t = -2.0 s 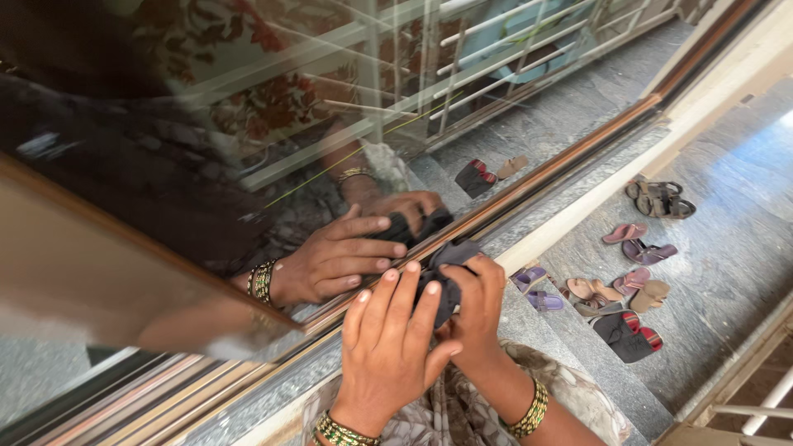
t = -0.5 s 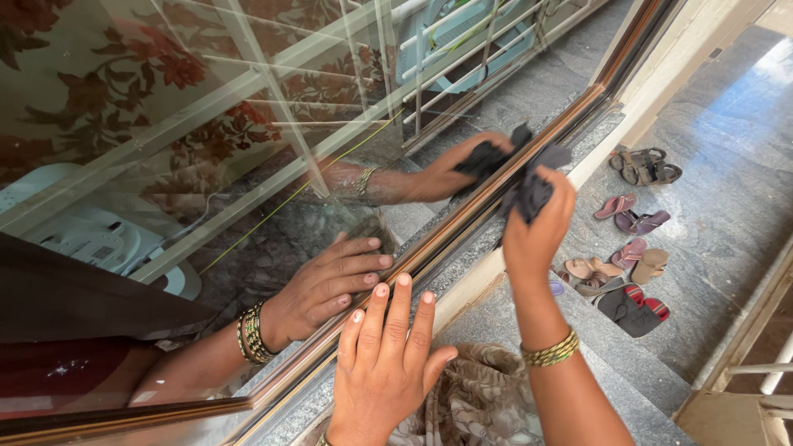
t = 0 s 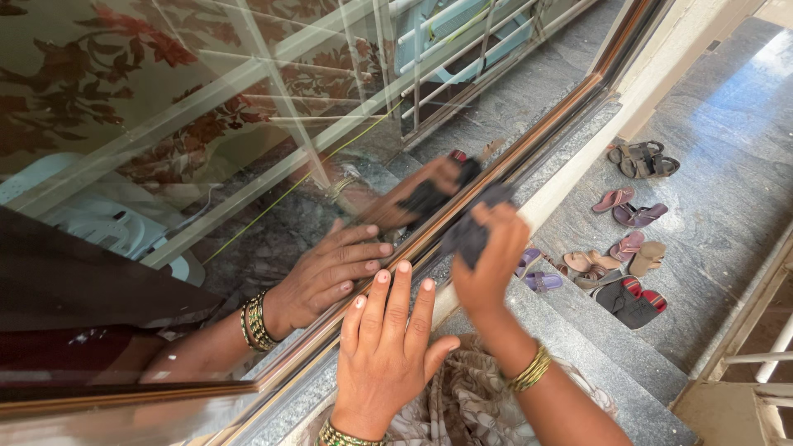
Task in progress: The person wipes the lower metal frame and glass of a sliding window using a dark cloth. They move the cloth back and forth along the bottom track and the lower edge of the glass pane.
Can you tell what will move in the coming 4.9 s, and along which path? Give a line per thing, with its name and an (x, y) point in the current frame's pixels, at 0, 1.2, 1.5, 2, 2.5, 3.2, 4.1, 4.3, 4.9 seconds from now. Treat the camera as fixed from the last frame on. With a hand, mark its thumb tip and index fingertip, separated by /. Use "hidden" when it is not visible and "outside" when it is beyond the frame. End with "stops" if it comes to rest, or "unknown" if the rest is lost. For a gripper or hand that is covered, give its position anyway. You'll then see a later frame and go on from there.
dark grey cloth: (473, 228) (474, 199) (391, 274) (417, 257) (460, 220) (317, 347) (275, 335) (248, 320) (111, 241)
left hand: (454, 338)/(425, 283) (403, 345)/(369, 310) (377, 359)/(340, 326) (386, 369)/(344, 326) (393, 373)/(356, 332) outside/(220, 417) outside/(224, 420) outside/(231, 413) (332, 383)/(285, 350)
right hand: (464, 244)/(479, 208) (462, 208)/(475, 178) (367, 292)/(382, 260) (395, 263)/(408, 238) (452, 225)/(465, 193) (301, 364)/(301, 338) (257, 333)/(279, 301) (222, 310)/(251, 276) unknown

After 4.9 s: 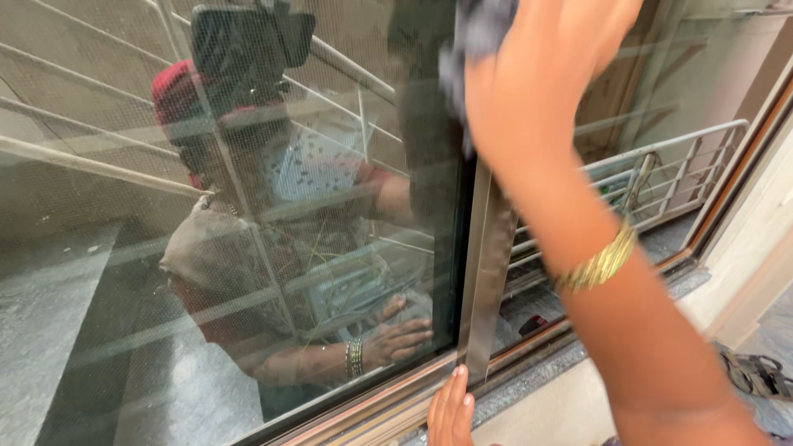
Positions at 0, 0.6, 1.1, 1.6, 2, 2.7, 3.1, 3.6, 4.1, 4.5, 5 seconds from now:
dark grey cloth: (468, 271) (455, 163) (458, 219) (460, 263) (462, 292) (464, 421) (467, 432) outside outside outside outside
left hand: (495, 441)/(467, 396) (501, 353)/(477, 316) (523, 245)/(510, 196) (537, 305)/(476, 233) (463, 403)/(409, 322) outside/(424, 433) outside/(407, 445) outside outside outside outside

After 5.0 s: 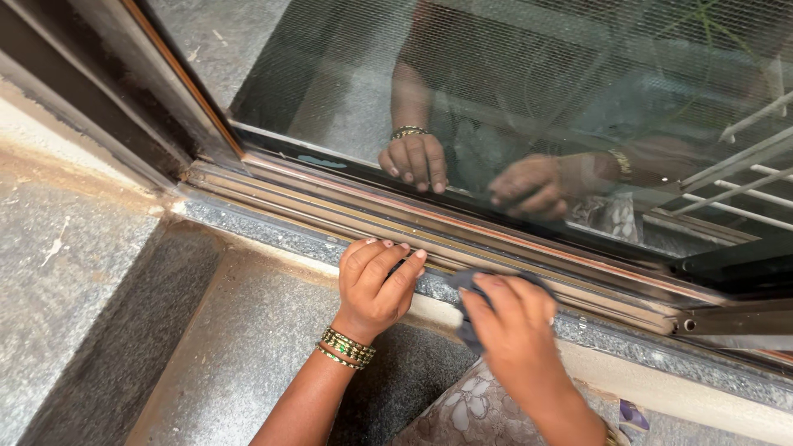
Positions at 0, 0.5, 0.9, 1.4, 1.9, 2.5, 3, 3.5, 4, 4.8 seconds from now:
dark grey cloth: (483, 302) (482, 313) (418, 290) (254, 239) (152, 199) (258, 228) (265, 182) (242, 169) (469, 243) (499, 242)
left hand: (420, 263)/(421, 251) (362, 251)/(363, 238) (328, 242)/(331, 232) (233, 240)/(229, 214) (136, 252)/(124, 202) (229, 253)/(205, 182) (265, 254)/(198, 175) (271, 246)/(211, 167) (304, 216)/(274, 175) (392, 222)/(400, 195)
right hand: (481, 325)/(467, 292) (483, 335)/(467, 296) (422, 309)/(408, 281) (261, 253)/(250, 231) (156, 218)/(138, 190) (276, 238)/(273, 195) (282, 226)/(262, 200) (257, 216)/(243, 195) (469, 282)/(441, 254) (476, 275)/(470, 255)

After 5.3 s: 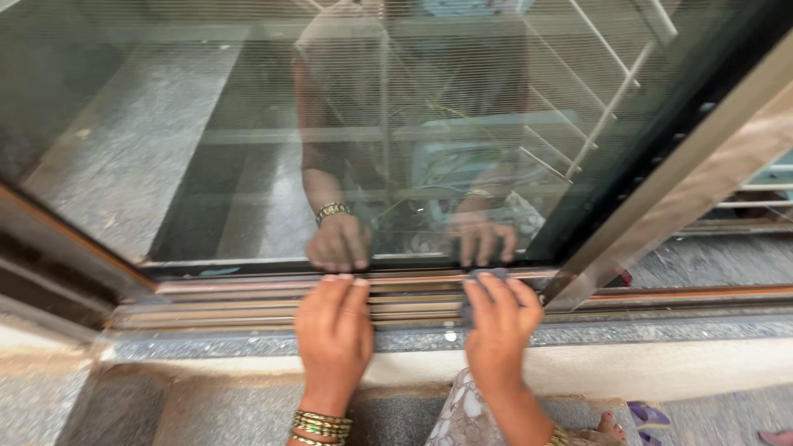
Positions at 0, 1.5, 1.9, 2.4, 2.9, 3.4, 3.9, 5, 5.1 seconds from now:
dark grey cloth: (486, 287) (425, 302) (521, 343) (437, 337) (526, 338) (506, 338) (442, 318) (460, 316) (499, 316)
left hand: (348, 308)/(346, 284) (424, 331)/(406, 285) (426, 318)/(419, 301) (419, 322)/(416, 302) (415, 319)/(413, 310) (414, 315)/(412, 310) (405, 310)/(405, 308) (379, 308)/(371, 303) (383, 306)/(377, 302)
right hand: (482, 316)/(467, 284) (420, 328)/(416, 303) (499, 360)/(512, 333) (442, 357)/(439, 328) (518, 345)/(529, 314) (493, 346)/(481, 319) (444, 338)/(433, 313) (450, 336)/(447, 312) (480, 330)/(488, 307)

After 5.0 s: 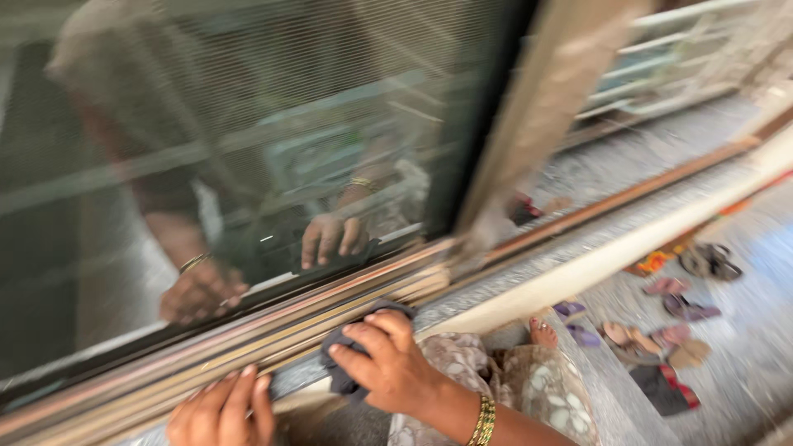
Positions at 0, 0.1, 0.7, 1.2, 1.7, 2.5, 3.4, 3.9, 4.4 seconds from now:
dark grey cloth: (354, 344) (395, 327) (500, 256) (477, 285) (558, 238) (521, 227) (566, 219) (628, 178) (629, 194)
left hand: (263, 371)/(250, 371) (270, 365)/(259, 365) (460, 323)/(458, 302) (407, 290)/(421, 273) (409, 333)/(399, 292) (394, 263)/(418, 245) (443, 237)/(474, 227) (442, 228)/(472, 219) (449, 237)/(480, 234)
right hand: (351, 369)/(337, 348) (382, 348)/(379, 324) (494, 261)/(507, 246) (465, 293)/(472, 282) (535, 235)/(570, 217) (481, 240)/(530, 201) (531, 222)/(590, 197) (595, 174)/(645, 159) (591, 190)/(649, 173)

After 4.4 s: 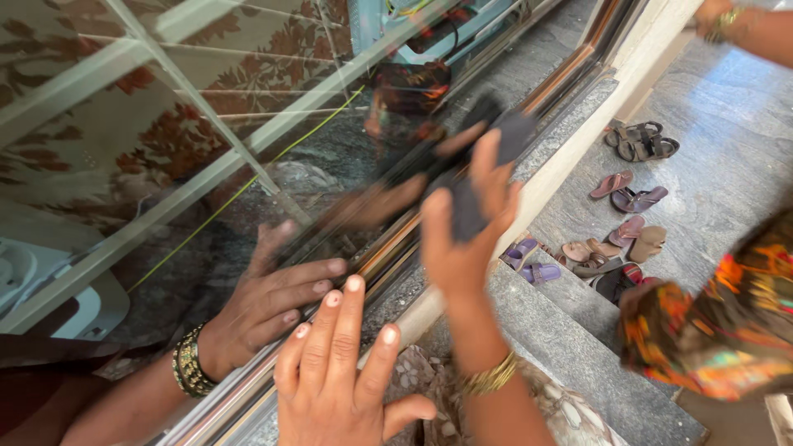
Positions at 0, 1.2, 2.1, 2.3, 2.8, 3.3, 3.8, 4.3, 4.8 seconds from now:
dark grey cloth: (478, 183) (422, 231) (424, 227) (426, 228) (427, 227) (428, 225) (426, 225) (523, 149) (488, 165)
left hand: (281, 313)/(322, 291) (332, 255)/(372, 230) (336, 255)/(373, 233) (338, 254)/(376, 232) (341, 255)/(378, 230) (340, 253)/(377, 229) (325, 249)/(374, 226) (341, 264)/(379, 236) (465, 286)/(431, 219)
right hand: (433, 193)/(496, 147) (380, 289)/(394, 242) (367, 290)/(389, 240) (363, 287)/(390, 240) (364, 286)/(392, 240) (377, 287)/(393, 241) (366, 284)/(388, 238) (487, 155)/(529, 111) (461, 171)/(495, 132)

